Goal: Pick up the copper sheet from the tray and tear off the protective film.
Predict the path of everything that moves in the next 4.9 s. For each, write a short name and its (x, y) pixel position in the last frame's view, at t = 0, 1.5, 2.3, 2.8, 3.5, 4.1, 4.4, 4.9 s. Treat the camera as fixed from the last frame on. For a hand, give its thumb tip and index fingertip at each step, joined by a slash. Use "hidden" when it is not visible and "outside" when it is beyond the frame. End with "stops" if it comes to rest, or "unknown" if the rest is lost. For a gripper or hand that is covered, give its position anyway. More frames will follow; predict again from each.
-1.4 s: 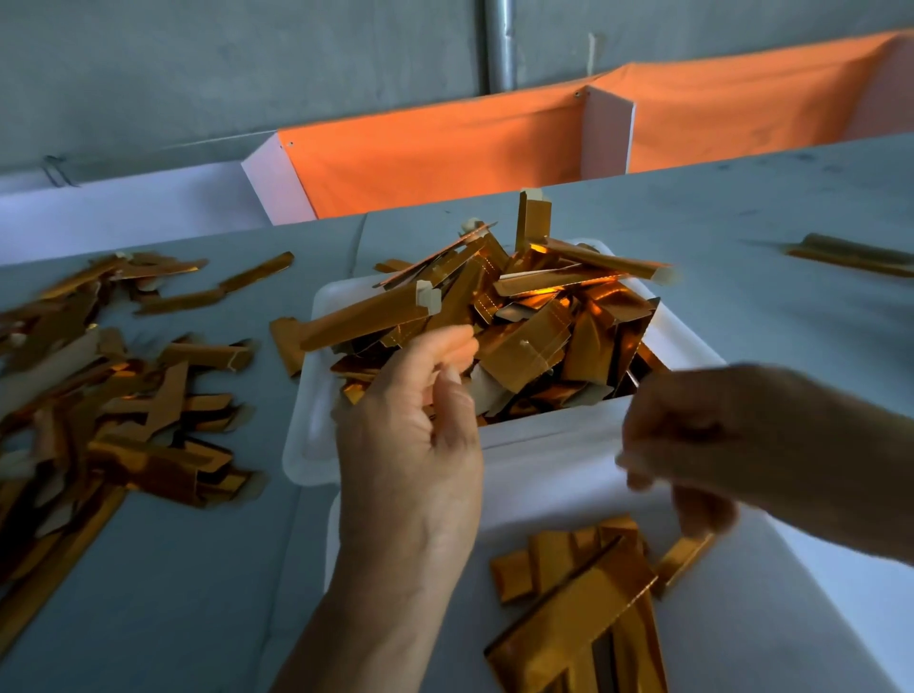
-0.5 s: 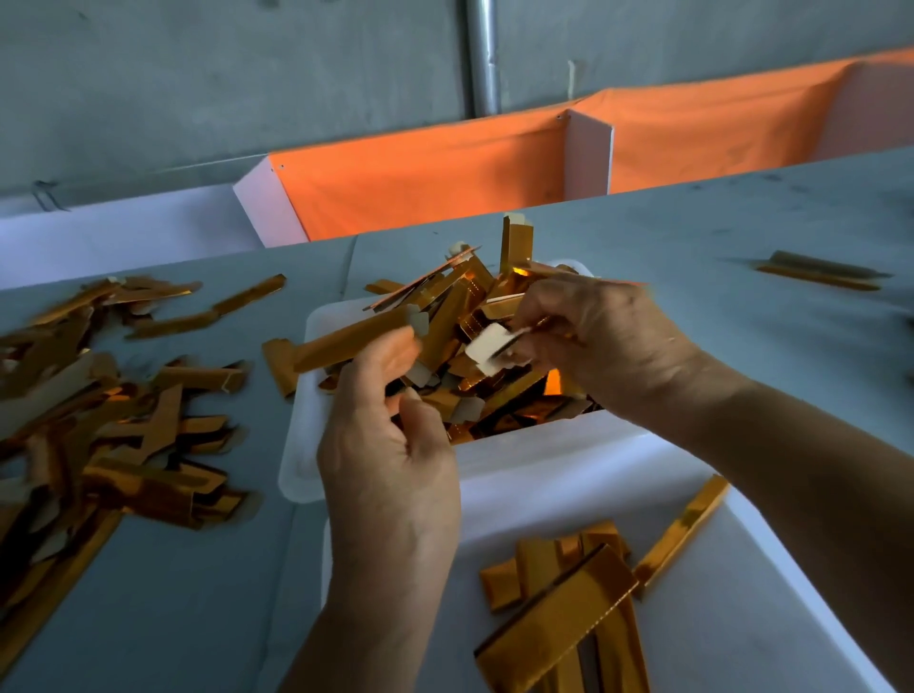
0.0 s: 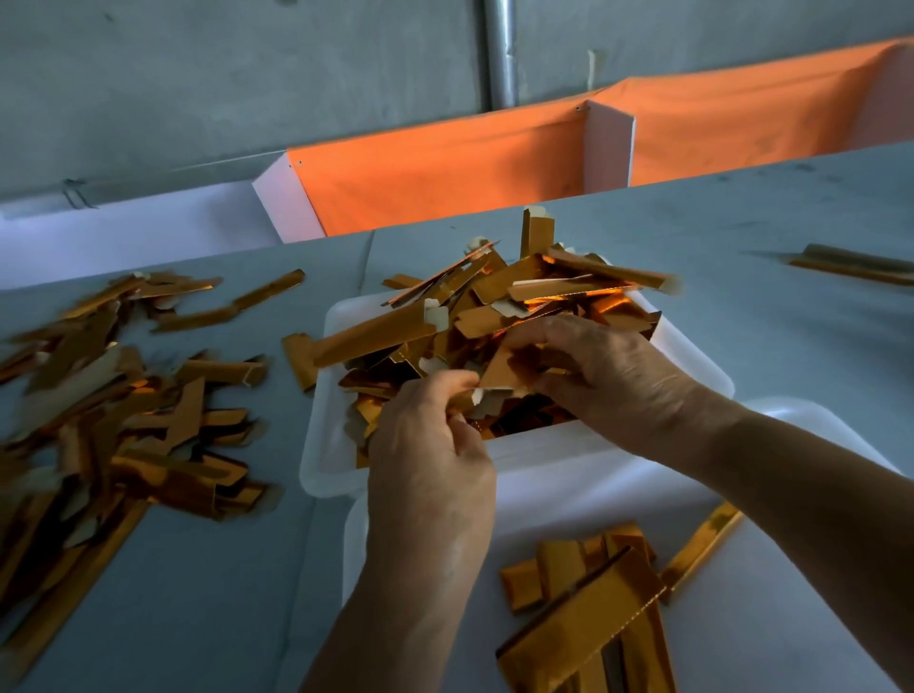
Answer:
flat copper-gold foil sleeve: (511, 366) (578, 399) (569, 392) (600, 318) (599, 279) stops
flat copper-gold foil sleeve: hidden hidden hidden (458, 402) (487, 387) (566, 242) (524, 336) (583, 360)
left hand: (457, 407)/(482, 359) (583, 401)/(579, 414) (541, 370)/(561, 396) (461, 406)/(460, 376) (457, 397)/(472, 368) (502, 345)/(525, 349) (541, 374)/(552, 355) (567, 404)/(593, 402)
right hand: (528, 374)/(499, 335) (585, 389)/(560, 386) (597, 371)/(563, 369) (617, 298)/(612, 302) (506, 371)/(490, 353) (649, 218)/(636, 242) (561, 430)/(554, 427) (580, 375)/(557, 351)

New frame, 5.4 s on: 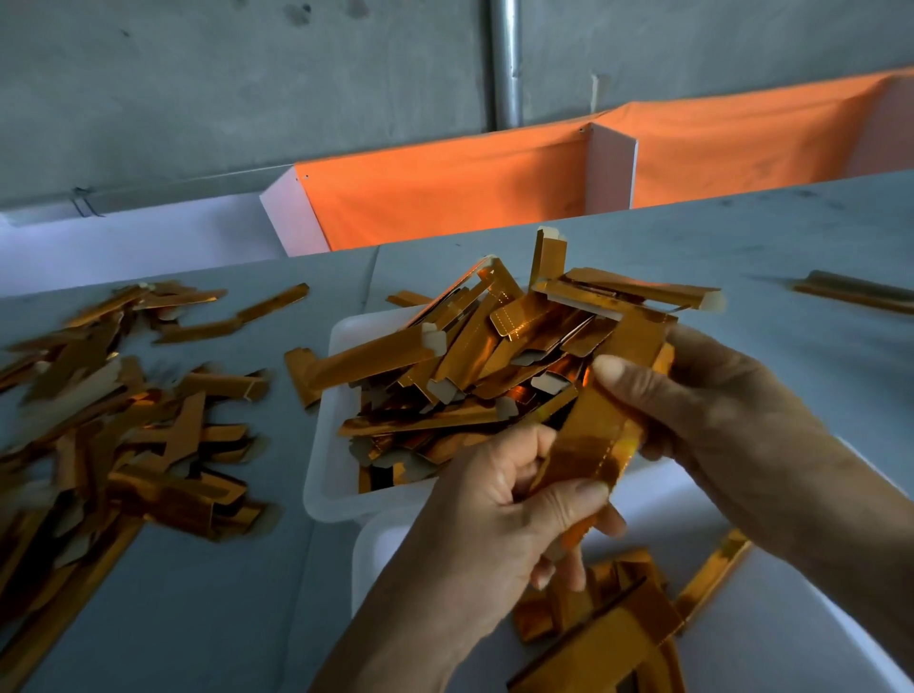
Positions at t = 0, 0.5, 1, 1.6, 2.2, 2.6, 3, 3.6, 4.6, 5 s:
flat copper-gold foil sleeve: (606, 417) (595, 427) (583, 412) (571, 418) (588, 429) (611, 417) (593, 416) (592, 423) (587, 443) (576, 440)
left hand: (609, 475)/(608, 477) (595, 453)/(595, 408) (589, 418)/(595, 421) (593, 457)/(569, 356) (585, 470)/(581, 388) (586, 443)/(597, 373) (565, 445)/(582, 356) (584, 454)/(588, 371) (586, 470)/(593, 388) (577, 462)/(580, 380)
right hand: (608, 372)/(584, 367) (659, 350)/(615, 332) (675, 369)/(622, 362) (644, 401)/(608, 404) (631, 407)/(607, 413) (660, 402)/(605, 409) (660, 393)/(616, 389) (686, 390)/(651, 393) (624, 417)/(647, 402) (710, 459)/(646, 415)

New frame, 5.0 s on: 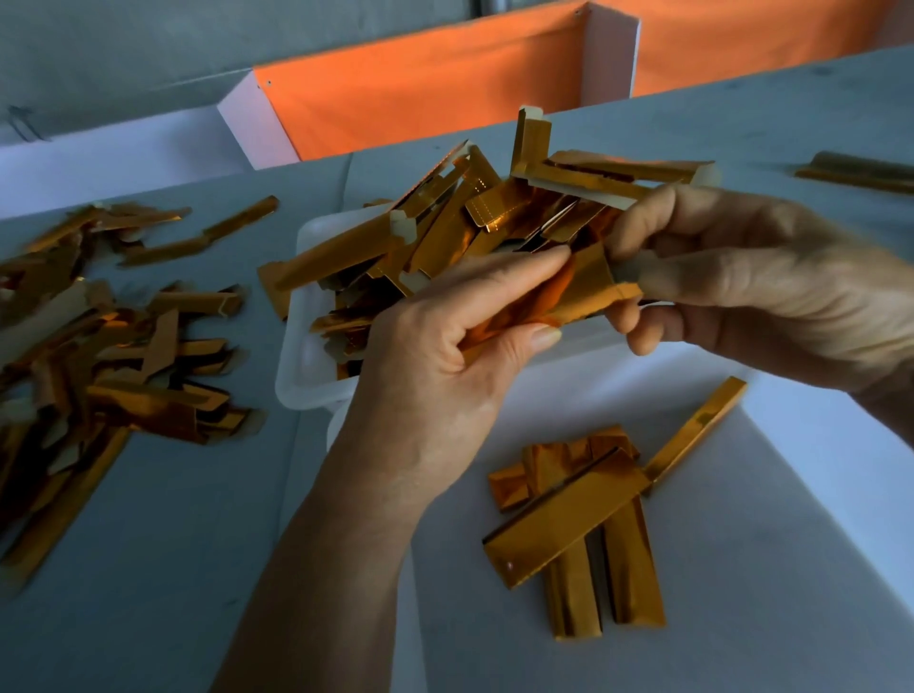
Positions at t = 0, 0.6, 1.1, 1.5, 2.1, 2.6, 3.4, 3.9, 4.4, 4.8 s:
flat copper-gold foil sleeve: (546, 300) (554, 307) (552, 302) (550, 308) (554, 309) (573, 308) (561, 308) (541, 300) (523, 293) (568, 325)
left hand: (548, 327)/(553, 242) (550, 332)/(567, 248) (554, 330)/(572, 244) (553, 332)/(564, 250) (551, 330)/(567, 251) (543, 329)/(579, 248) (553, 328)/(569, 230) (528, 281)/(497, 177) (533, 287)/(548, 243) (560, 313)/(573, 296)
right hand: (680, 293)/(620, 266) (679, 308)/(656, 283) (662, 270)/(627, 260) (656, 284)/(627, 265) (644, 288)/(625, 260) (653, 285)/(635, 271) (636, 262)/(612, 266) unknown

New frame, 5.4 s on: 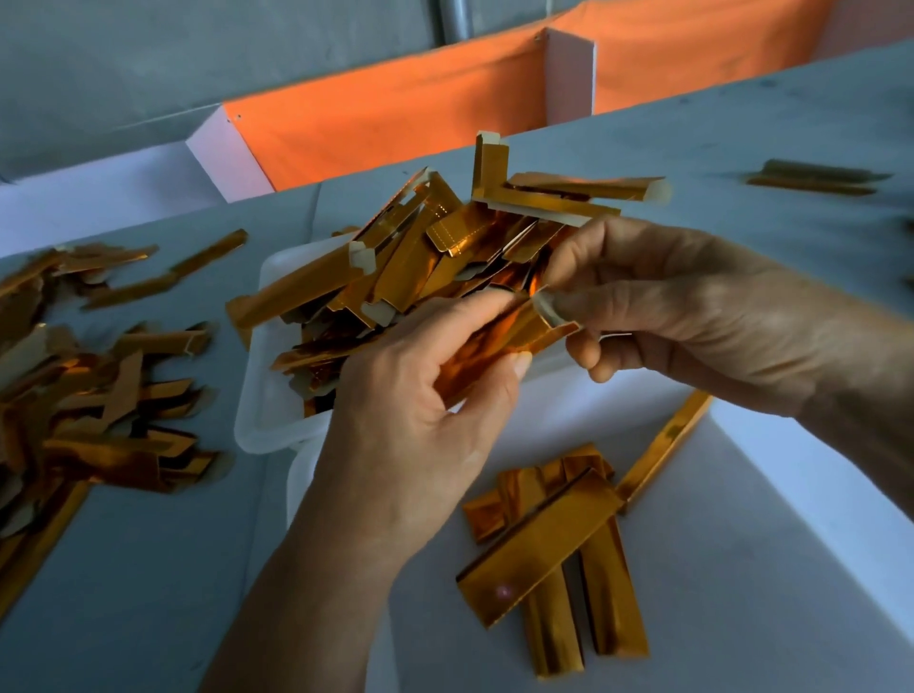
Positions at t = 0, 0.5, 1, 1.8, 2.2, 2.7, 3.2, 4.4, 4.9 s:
flat copper-gold foil sleeve: (503, 343) (510, 352) (510, 348) (508, 362) (499, 352) (497, 354) (497, 352) hidden hidden
left hand: (525, 356)/(527, 288) (540, 368)/(555, 290) (542, 365)/(535, 297) (551, 384)/(532, 335) (542, 372)/(533, 324) (545, 371)/(543, 332) (542, 370)/(536, 328) unknown
right hand: (559, 319)/(552, 293) (588, 292)/(572, 300) (572, 315)/(562, 293) unknown

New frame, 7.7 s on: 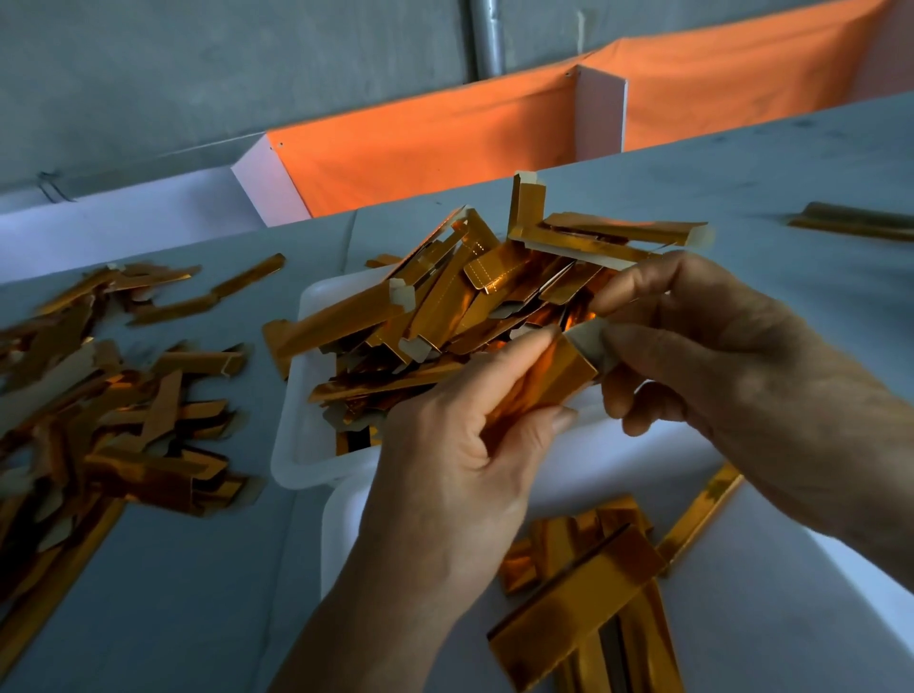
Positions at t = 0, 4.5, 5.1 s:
flat copper-gold foil sleeve: (543, 383) hidden (557, 363)

